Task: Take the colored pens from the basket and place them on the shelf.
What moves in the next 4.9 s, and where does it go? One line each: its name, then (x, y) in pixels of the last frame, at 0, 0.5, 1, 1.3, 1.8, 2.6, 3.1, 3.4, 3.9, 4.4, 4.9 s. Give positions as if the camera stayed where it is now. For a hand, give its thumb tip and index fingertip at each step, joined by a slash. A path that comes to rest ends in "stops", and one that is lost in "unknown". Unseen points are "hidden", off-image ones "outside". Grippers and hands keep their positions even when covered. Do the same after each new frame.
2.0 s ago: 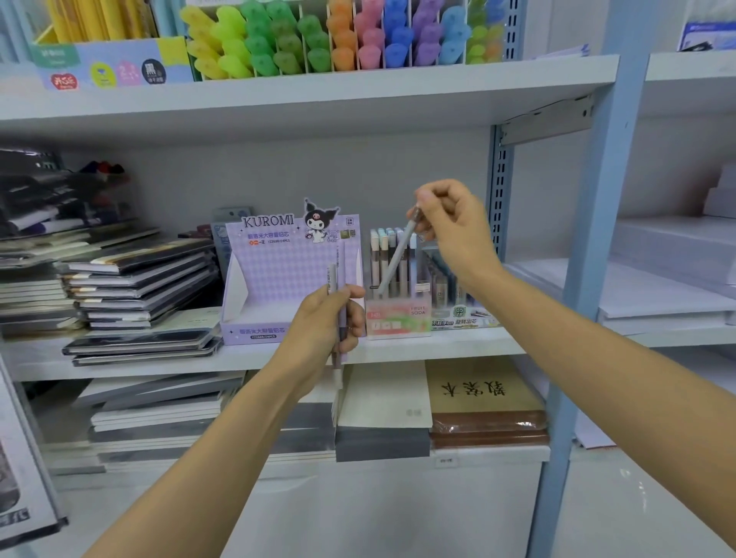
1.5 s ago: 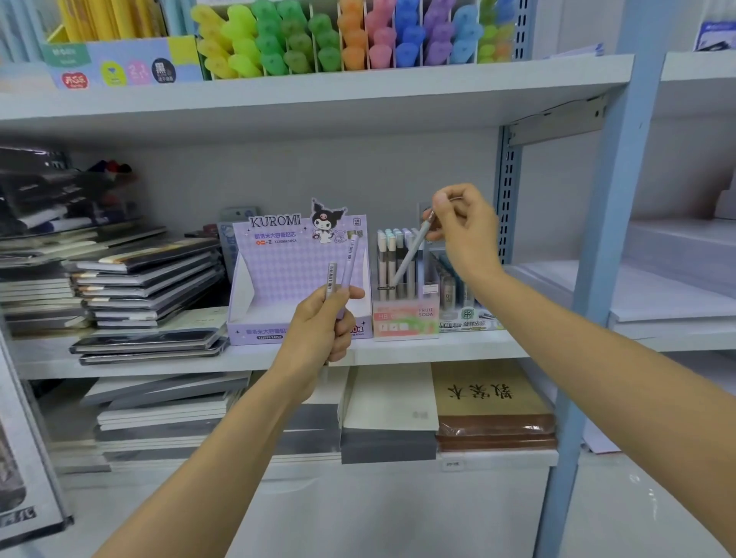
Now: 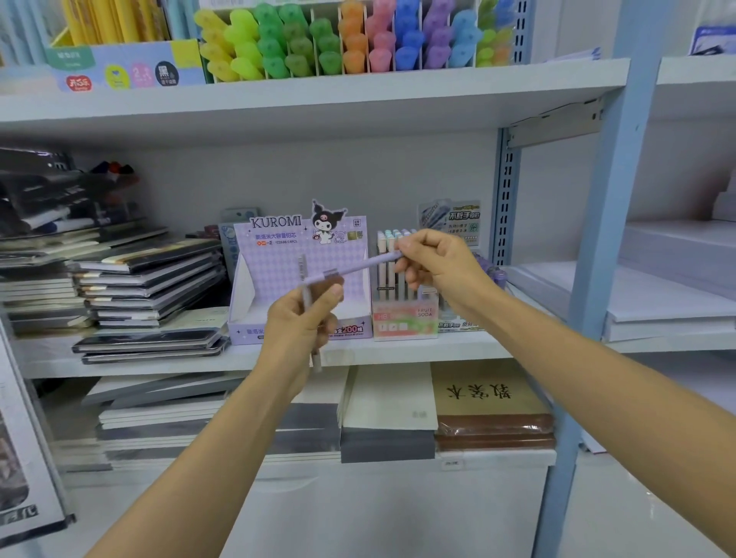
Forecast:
lavender pen: (354, 267) (350, 296) (393, 263) (407, 242) (389, 259) (385, 259) stops
gray pen: (309, 311) (307, 301) (330, 299) (331, 281) (332, 280) (358, 287) (344, 287) (373, 312) (407, 259) (397, 268) (391, 274)
left hand: (341, 286)/(342, 284) (334, 273)/(340, 272) (329, 287)/(355, 287) (330, 284)/(349, 294) (332, 295)/(346, 299) (346, 300)/(354, 305) (333, 277)/(337, 270) (364, 290)/(371, 277) (376, 330)/(378, 277) (373, 326)/(380, 278) (361, 393)/(368, 363)
right hand: (399, 246)/(394, 252) (371, 269)/(364, 263) (417, 199)/(406, 204) (436, 194)/(430, 201) (392, 226)/(388, 234) (366, 260)/(364, 264) (369, 285)/(363, 283) (361, 265)/(352, 266) (421, 222)/(416, 229) (398, 243)/(398, 235) (379, 352)/(374, 348)

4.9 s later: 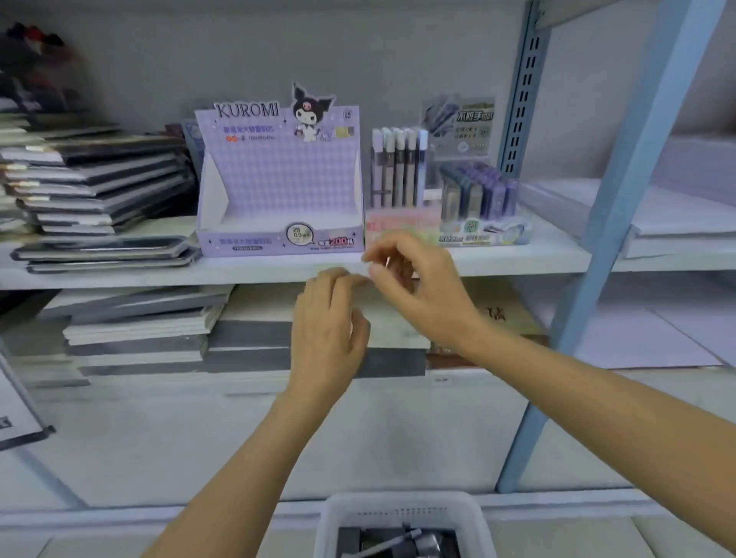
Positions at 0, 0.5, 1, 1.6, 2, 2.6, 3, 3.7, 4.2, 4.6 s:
purple gradient pen: (383, 545) (383, 545) (374, 544) (381, 536) (377, 532) (387, 522) (400, 529) (422, 535) (396, 468) (344, 398)
light blue pen: hidden hidden hidden (424, 527) (403, 537) outside outside hidden hidden (350, 461)
pale gray-green pen: hidden hidden hidden hidden hidden hidden outside outside (402, 476) (357, 396)
pink gradient pen: hidden hidden hidden hidden hidden outside outside (449, 557) (417, 498) (401, 425)
left hand: (351, 311)/(359, 279) outside/(334, 518) outside/(341, 544) (375, 555)/outside (375, 549)/(382, 557) (394, 540)/(403, 557) (407, 547)/outside outside (401, 480)/(403, 500) (361, 400)/(357, 424)
right hand: (372, 263)/(366, 259) (406, 520)/(402, 517) (394, 546)/(393, 539) (436, 538)/(433, 521) (416, 544)/(414, 541) (461, 536)/(451, 518) outside/(457, 543) (432, 531)/(440, 538) (416, 449)/(412, 451) (420, 402)/(418, 404)

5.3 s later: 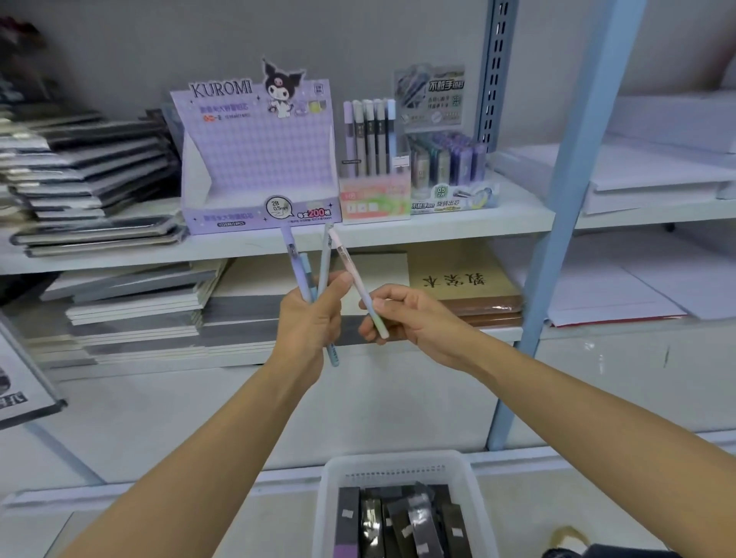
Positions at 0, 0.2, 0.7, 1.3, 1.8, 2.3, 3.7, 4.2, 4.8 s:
purple gradient pen: (298, 268) (293, 259) (292, 136) (286, 132) (285, 128) (251, 120) (324, 128) (331, 131) (420, 42)
light blue pen: (320, 313) (314, 294) (303, 172) (292, 171) (294, 162) (284, 167) (325, 176) (326, 179) (331, 138)
pale gray-green pen: (324, 270) (318, 252) (320, 125) (322, 120) (330, 118) (326, 118) (385, 126) (379, 126) (379, 126)
pink gradient pen: (359, 284) (350, 265) (363, 137) (374, 120) (367, 126) stops
left hand: (346, 276)/(343, 283) (340, 257)/(341, 266) (333, 148)/(334, 175) (328, 143)/(325, 159) (332, 147)/(323, 163) (323, 136)/(318, 130) (332, 150)/(354, 165) (336, 155)/(354, 171) (338, 146)/(353, 157)
right hand: (372, 302)/(361, 308) (360, 286)/(350, 295) (376, 99)/(366, 98) (378, 96)/(377, 103) (373, 96)/(372, 91) (382, 118)/(378, 116) (388, 97)/(386, 102) (386, 86)/(380, 84) outside/(433, 13)

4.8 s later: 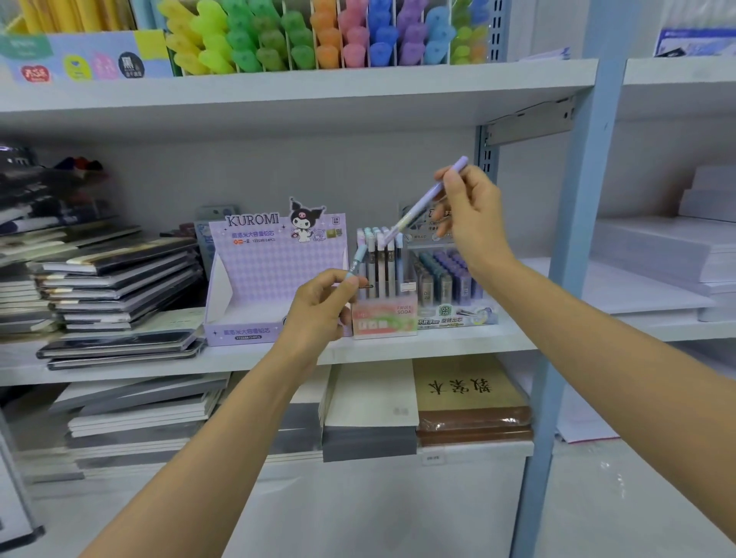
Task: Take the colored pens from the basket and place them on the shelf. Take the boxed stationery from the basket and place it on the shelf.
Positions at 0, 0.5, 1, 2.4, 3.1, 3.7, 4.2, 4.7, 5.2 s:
purple gradient pen: (424, 201) (411, 252) (408, 252) hidden hidden hidden hidden hidden hidden
light blue pen: (350, 276) (350, 278) (352, 280) (403, 246) (409, 256) (401, 261) hidden hidden hidden
left hand: (354, 279)/(367, 288) (350, 278)/(370, 281) (352, 280)/(369, 285) (377, 283)/(372, 257) (374, 325)/(372, 268) (345, 372)/(354, 325) outside outside outside
right hand: (450, 175)/(434, 183) (413, 232)/(410, 243) (410, 228)/(405, 237) (431, 195)/(418, 210) (408, 231)/(404, 239) (394, 296)/(392, 292) outside outside outside

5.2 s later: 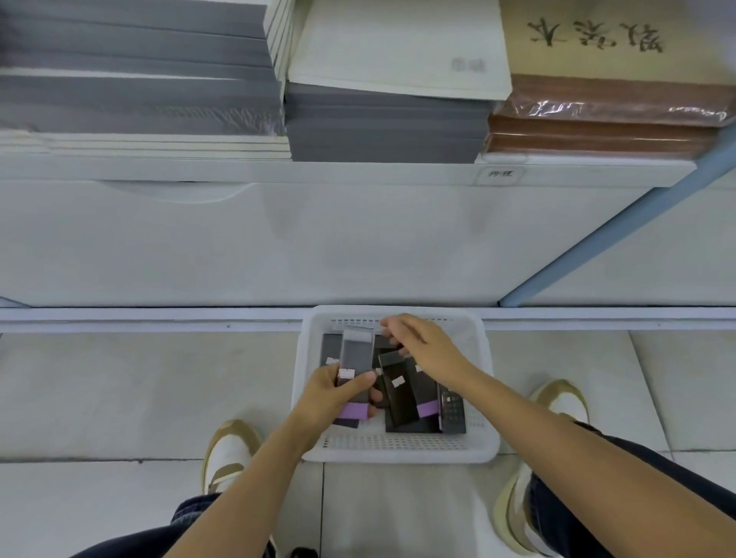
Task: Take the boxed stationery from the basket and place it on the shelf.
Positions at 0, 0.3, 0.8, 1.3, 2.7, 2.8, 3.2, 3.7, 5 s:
purple and gray Kuromi box: (355, 374) (333, 378) (332, 374) (323, 325) hidden hidden hidden hidden hidden
black box with orange artwork: hidden (400, 395) (384, 363) (365, 316) hidden hidden hidden hidden hidden
left hand: (374, 374)/(373, 372) (352, 376)/(351, 370) (355, 367)/(352, 360) (364, 327)/(359, 313) unknown
right hand: (386, 328)/(377, 322) (388, 383)/(387, 346) (382, 332)/(376, 323) (364, 257)/(354, 237) unknown

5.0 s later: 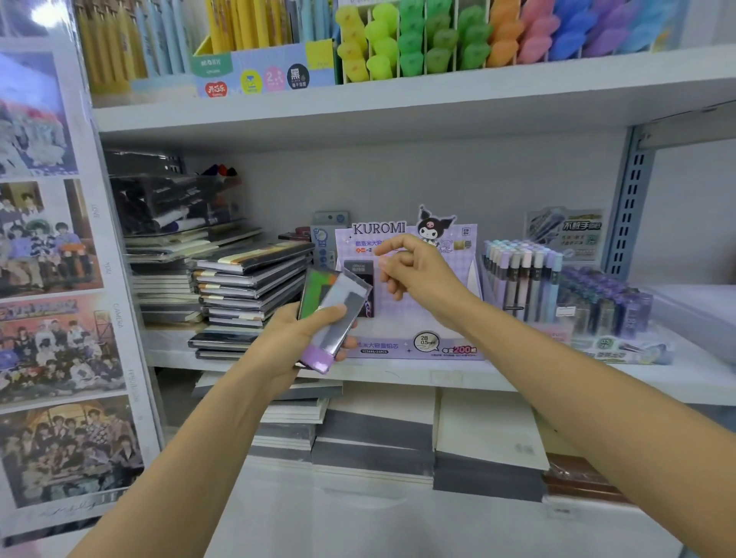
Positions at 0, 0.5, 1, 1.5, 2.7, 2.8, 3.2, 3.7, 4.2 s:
purple and gray Kuromi box: (335, 322) (359, 305) (383, 278) (402, 298) (383, 292) (397, 283) stops
glossy black box with purple artwork: (315, 295) (307, 309) (318, 294) (333, 305) (335, 334) (337, 330) (360, 322) (374, 292) (374, 305)
left hand: (346, 306)/(347, 307) (344, 297)/(339, 304) (355, 276)/(356, 284) (358, 297)/(358, 295) (348, 325)/(352, 316) (350, 323)/(353, 315) (372, 319)/(373, 313) (331, 258)/(364, 286) (369, 302)/(379, 294)
right hand: (380, 260)/(374, 257) (389, 295)/(368, 277) (391, 291)/(384, 285) (397, 256)/(385, 239) (396, 274)/(387, 255) (396, 278)/(391, 251) (381, 277)/(373, 264) (406, 302)/(406, 298) (387, 296)/(382, 307)

